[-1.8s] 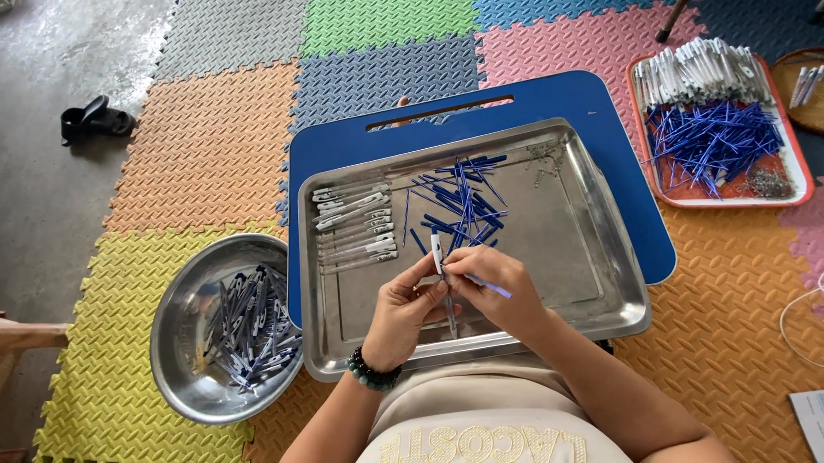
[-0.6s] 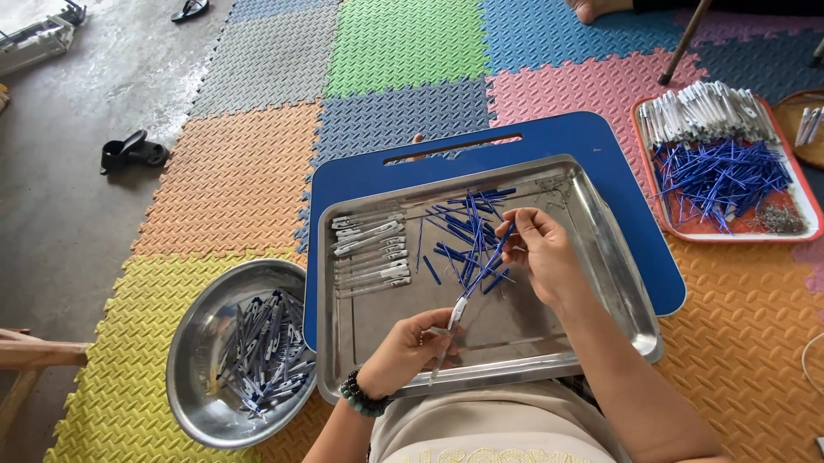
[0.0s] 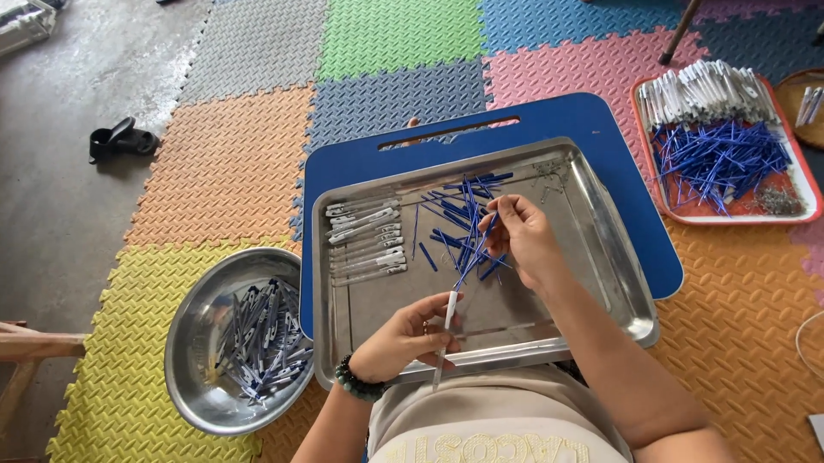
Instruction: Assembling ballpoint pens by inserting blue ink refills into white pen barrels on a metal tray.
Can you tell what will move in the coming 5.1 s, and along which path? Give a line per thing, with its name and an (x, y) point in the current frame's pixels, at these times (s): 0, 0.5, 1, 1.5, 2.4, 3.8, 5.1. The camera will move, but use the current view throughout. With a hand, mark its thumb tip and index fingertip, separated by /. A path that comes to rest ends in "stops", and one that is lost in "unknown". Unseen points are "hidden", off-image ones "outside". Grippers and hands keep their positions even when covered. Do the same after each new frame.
round steel bowl: (243, 341) (243, 341) (243, 341) (243, 341) (238, 317) (275, 164) (557, 141)
heap of blue and white pens: (264, 340) (264, 340) (264, 340) (264, 340) (260, 321) (312, 193) (486, 293)
thin blue rod: (478, 251) (468, 259) (476, 257) (466, 296) (595, 211) (545, 199) hidden
white and clear pen barrel: (445, 334) (441, 333) (438, 323) (400, 305) hidden hidden hidden
blue ink refill: (483, 238) (468, 219) hidden hidden hidden hidden hidden
left hand: (446, 340)/(459, 298) (444, 335)/(452, 296) (435, 319)/(443, 278) (403, 291)/(415, 291) (191, 364)/(116, 384) (270, 320)/(274, 294) (383, 254)/(380, 248)
right hand: (503, 201)/(491, 207) (483, 219)/(498, 209) (481, 223)/(474, 226) (454, 269)/(445, 277) (600, 194)/(589, 195) (538, 205)/(523, 193) (606, 175)/(615, 195)

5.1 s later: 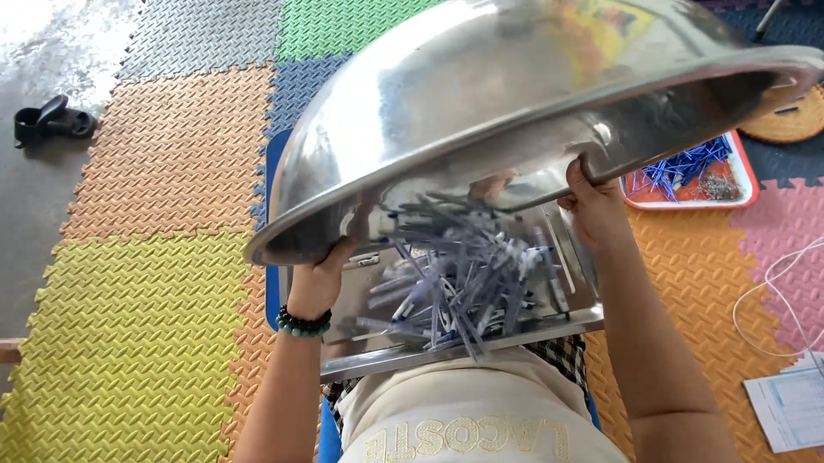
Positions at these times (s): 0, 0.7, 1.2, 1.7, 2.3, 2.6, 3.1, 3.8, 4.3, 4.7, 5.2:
round steel bowl: (528, 122) (174, 150) (117, 328) (140, 390) (142, 382) stops
heap of blue and white pens: (457, 277) (472, 272) (472, 272) (472, 272) (463, 278) (474, 284) (487, 281) stops
thin blue rod: hidden (615, 159) (592, 274) (588, 251) (533, 261) (503, 266) (449, 275) (474, 252) (479, 252) (475, 262) (470, 274)
left hand: (352, 239)/(349, 233) (176, 303)/(155, 279) (159, 396)/(164, 391) (173, 430)/(114, 445) (434, 343)/(415, 256) (450, 322)/(431, 261) (425, 279)/(428, 265) (431, 283)/(438, 268) (427, 280)/(422, 250) (424, 283)/(419, 252) (424, 285)/(415, 253)
right hand: (573, 158)/(581, 178) (580, 183)/(585, 161) (585, 291)/(602, 287) (568, 269)/(576, 263) (493, 235)/(492, 224) (503, 265)/(503, 248) (435, 289)/(442, 279) (453, 264)/(449, 263) (440, 268)/(442, 262) (437, 272)/(439, 266) (428, 276)/(432, 270)

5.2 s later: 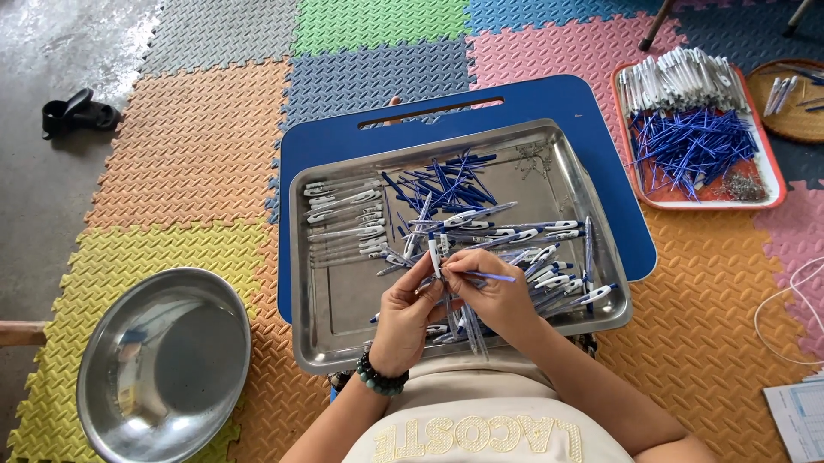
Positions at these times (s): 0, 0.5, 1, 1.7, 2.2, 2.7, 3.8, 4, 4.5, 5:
thin blue rod: (484, 275) (499, 225) (507, 190) (467, 224) (443, 244) (517, 185) (559, 146) (563, 142) (567, 145) (585, 132)
white and clear pen barrel: (440, 277) (440, 277) (446, 285) (422, 273) (413, 286) (387, 265) (347, 181) stops
blue ink refill: hidden (445, 242) (459, 226) hidden hidden hidden hidden hidden hidden hidden
white and clear pen barrel: (418, 224) (418, 224) (418, 224) (418, 224) (418, 224) (418, 224) (418, 224) (420, 227) (413, 224) (399, 214)
left hand: (438, 285)/(430, 253) (438, 283)/(435, 252) (444, 293)/(445, 262) (415, 266)/(420, 241) (408, 277)/(422, 251) (376, 247)/(373, 218) (416, 243)/(397, 249) (414, 253)/(402, 258) (404, 249)/(392, 239) (388, 228)/(378, 220)
right hand: (443, 275)/(447, 269) (467, 242)/(459, 231) (464, 198)/(461, 207) (441, 226)/(427, 238) (456, 225)/(432, 228) (484, 203)/(466, 195) (546, 141)/(544, 152) (551, 133)/(544, 144) (559, 140)/(557, 149) (583, 124)/(571, 135)

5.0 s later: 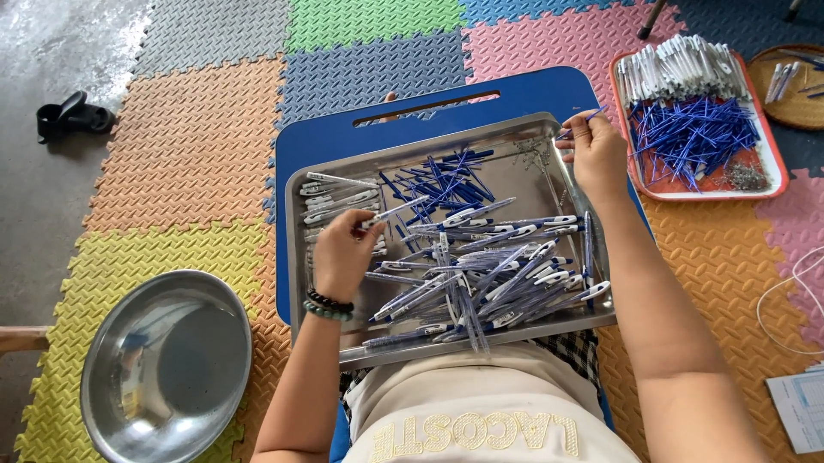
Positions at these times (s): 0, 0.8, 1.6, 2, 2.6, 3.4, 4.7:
thin blue rod: (579, 125) (469, 243) (468, 268) (486, 226) (481, 204) hidden (544, 158)
white and clear pen barrel: (393, 212) (421, 266) (423, 260) (418, 262) (420, 266) (416, 287) (350, 216)
left hand: (384, 226)/(373, 218) (431, 273)/(419, 234) (434, 268)/(420, 232) (429, 263)/(417, 236) (427, 272)/(424, 241) (419, 263)/(420, 240) (323, 221)/(320, 213)
right hand: (577, 116)/(565, 128) (432, 264)/(440, 255) (426, 264)/(434, 263) (450, 243)/(447, 229) (433, 216)/(433, 221) (432, 216)/(423, 231) (541, 154)/(542, 152)

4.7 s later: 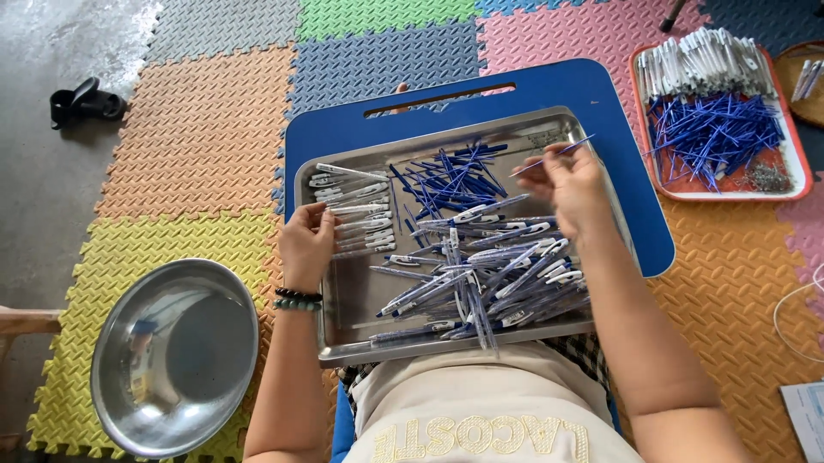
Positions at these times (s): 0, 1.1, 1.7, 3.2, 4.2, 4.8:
thin blue rod: (556, 154) (588, 152) (593, 166) hidden (535, 198) (475, 225)
white and clear pen barrel: hidden hidden hidden hidden (425, 246) (445, 245)
left hand: (330, 214)/(327, 206) (363, 200)/(349, 182) (365, 201)/(353, 183) (367, 207)/(354, 187) (412, 240)/(412, 223) (437, 276)/(431, 246)
right hand: (553, 150)/(555, 147) (583, 146)/(583, 149) (586, 162)/(586, 161) (515, 258)/(521, 246) (537, 206)/(515, 239) (481, 222)/(459, 232)

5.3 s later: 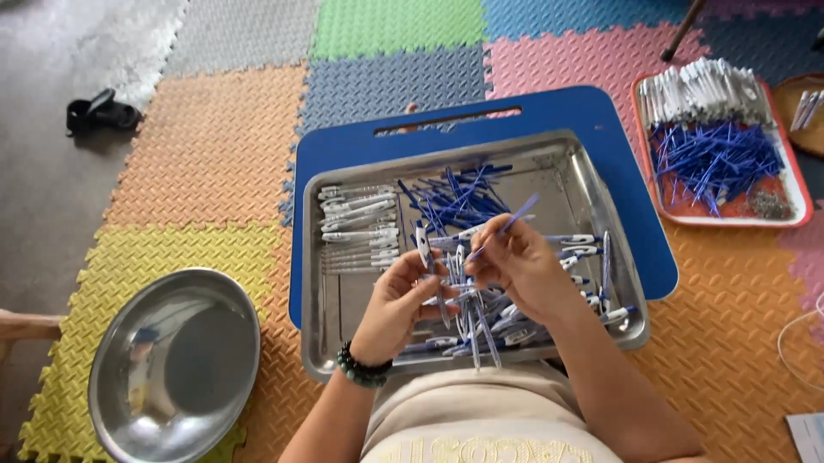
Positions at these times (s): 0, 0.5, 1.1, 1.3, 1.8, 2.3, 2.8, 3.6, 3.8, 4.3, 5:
thin blue rod: (506, 226) (490, 262) (484, 280) (483, 277) (498, 236) hidden hidden (447, 231) (458, 227) (570, 151) (602, 143)
white and clear pen barrel: (430, 264) (438, 272) (438, 270) (436, 270) (447, 280) (435, 281) (440, 258) (394, 257) (396, 258) (360, 245) hidden
blue ink refill: hidden hidden hidden hidden (460, 242) (464, 196) hidden hidden hidden hidden hidden
left hand: (435, 277)/(438, 251) (443, 281)/(444, 254) (442, 283)/(439, 256) (441, 282)/(439, 260) (448, 301)/(450, 276) (437, 292)/(436, 268) (439, 252)/(444, 246) (388, 240)/(402, 244) (392, 242)/(407, 246) (362, 247)/(359, 240) (424, 233)/(428, 223)
right hand: (489, 238)/(487, 240) (441, 270)/(451, 264) (441, 276)/(448, 276) (446, 273)/(447, 265) (455, 234)/(457, 245) (461, 195)/(476, 180) (465, 222)/(442, 227) (471, 219)/(468, 204) (462, 222)/(448, 214) (560, 150)/(558, 145) (611, 134)/(594, 143)

